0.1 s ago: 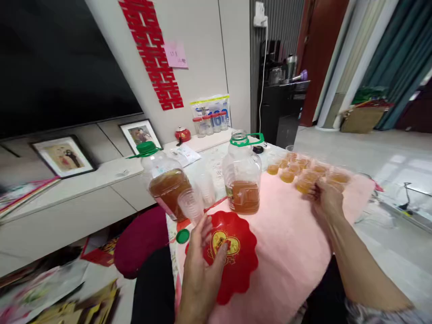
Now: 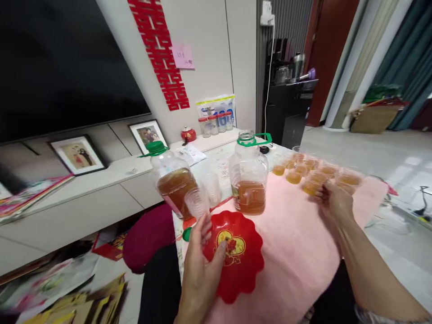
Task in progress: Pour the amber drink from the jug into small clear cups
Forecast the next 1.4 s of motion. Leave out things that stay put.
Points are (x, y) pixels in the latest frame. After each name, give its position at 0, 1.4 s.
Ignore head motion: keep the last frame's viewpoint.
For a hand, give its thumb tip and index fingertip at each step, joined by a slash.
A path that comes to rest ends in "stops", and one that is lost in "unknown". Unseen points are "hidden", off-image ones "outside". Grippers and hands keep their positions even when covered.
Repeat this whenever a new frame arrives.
left hand: (222, 234)/(204, 214) (215, 190)/(209, 187)

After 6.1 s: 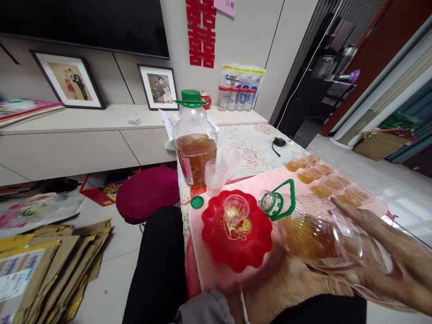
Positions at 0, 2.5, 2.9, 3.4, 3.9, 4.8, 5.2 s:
open clear jug with green handle: (327, 236) (309, 227) (308, 226) stops
left hand: (325, 242)/(303, 210) (351, 288)/(338, 239) (352, 286)/(341, 240) (351, 284)/(340, 246) (346, 288)/(336, 244) (347, 288)/(338, 242) (348, 291)/(338, 248)
right hand: (345, 263)/(338, 206) (335, 243)/(317, 196) (333, 242)/(316, 196) (335, 241)/(317, 196) (336, 241)/(317, 197) (335, 240)/(316, 196) (332, 239)/(313, 194)

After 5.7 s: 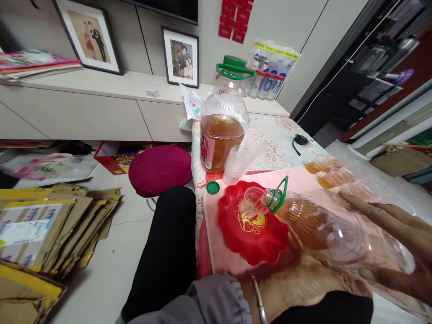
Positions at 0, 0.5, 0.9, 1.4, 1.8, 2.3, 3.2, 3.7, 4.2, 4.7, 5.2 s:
left hand: (400, 314)/(385, 269) (399, 315)/(379, 260) (397, 311)/(377, 267) (397, 310)/(377, 259) (399, 313)/(384, 267) (399, 314)/(378, 265) (399, 312)/(386, 260) (397, 313)/(377, 247) (395, 312)/(380, 249) (397, 313)/(380, 251) (392, 308)/(375, 250)

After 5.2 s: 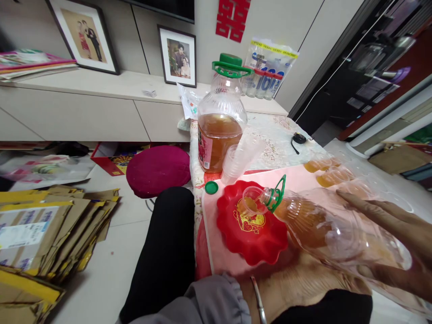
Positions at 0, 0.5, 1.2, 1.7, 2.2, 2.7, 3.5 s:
left hand: (391, 307)/(374, 248) (396, 312)/(375, 250) (395, 313)/(372, 253) (394, 301)/(383, 256) (390, 296)/(379, 251) (394, 304)/(370, 245) (401, 302)/(368, 235)

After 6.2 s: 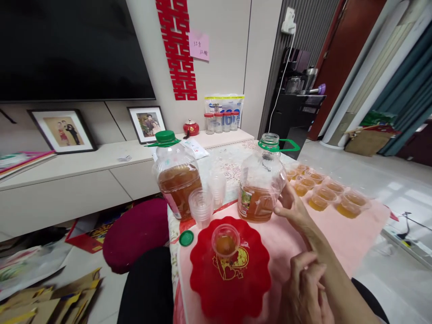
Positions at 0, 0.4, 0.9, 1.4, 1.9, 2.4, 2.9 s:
small clear plastic cup: (225, 243) (225, 243) (226, 242) (223, 240) (237, 248) (251, 253) (274, 245)
left hand: (314, 300)/(326, 266) (295, 304)/(310, 280) (235, 249)/(212, 216) (237, 244)/(209, 215) (251, 255)/(220, 217) (267, 260)/(232, 219) (278, 263)/(239, 217)
right hand: (276, 196)/(274, 178) (291, 198)/(287, 199) (260, 232)/(259, 235) (258, 234)/(253, 234) (260, 238)/(257, 242) (262, 239)/(263, 247) (284, 229)/(284, 241)

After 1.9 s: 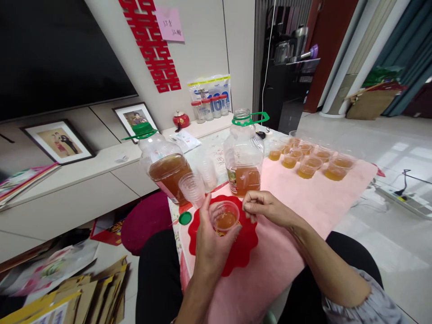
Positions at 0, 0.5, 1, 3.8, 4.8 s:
small clear plastic cup: (225, 219) (237, 221) (257, 212) (328, 180) (328, 180)
left hand: (237, 222)/(209, 195) (250, 224)/(220, 196) (260, 225)/(226, 193) (287, 271)/(296, 245) (186, 195)/(190, 194)
right hand: (243, 207)/(243, 211) (245, 208)/(249, 215) (265, 197)/(267, 207) (367, 172)/(359, 173) (282, 174)/(283, 181)

